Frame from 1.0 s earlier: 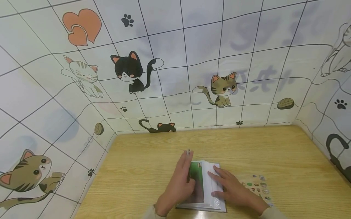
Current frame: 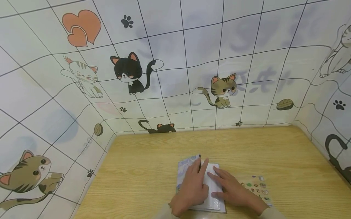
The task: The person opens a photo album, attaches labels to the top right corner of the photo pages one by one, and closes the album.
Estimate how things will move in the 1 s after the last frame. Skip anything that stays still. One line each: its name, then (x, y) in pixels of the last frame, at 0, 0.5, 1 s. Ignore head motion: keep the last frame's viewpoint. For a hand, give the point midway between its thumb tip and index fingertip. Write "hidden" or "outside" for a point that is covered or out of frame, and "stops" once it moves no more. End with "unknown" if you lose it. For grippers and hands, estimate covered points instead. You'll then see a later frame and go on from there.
left hand: (208, 171) (215, 175) unknown

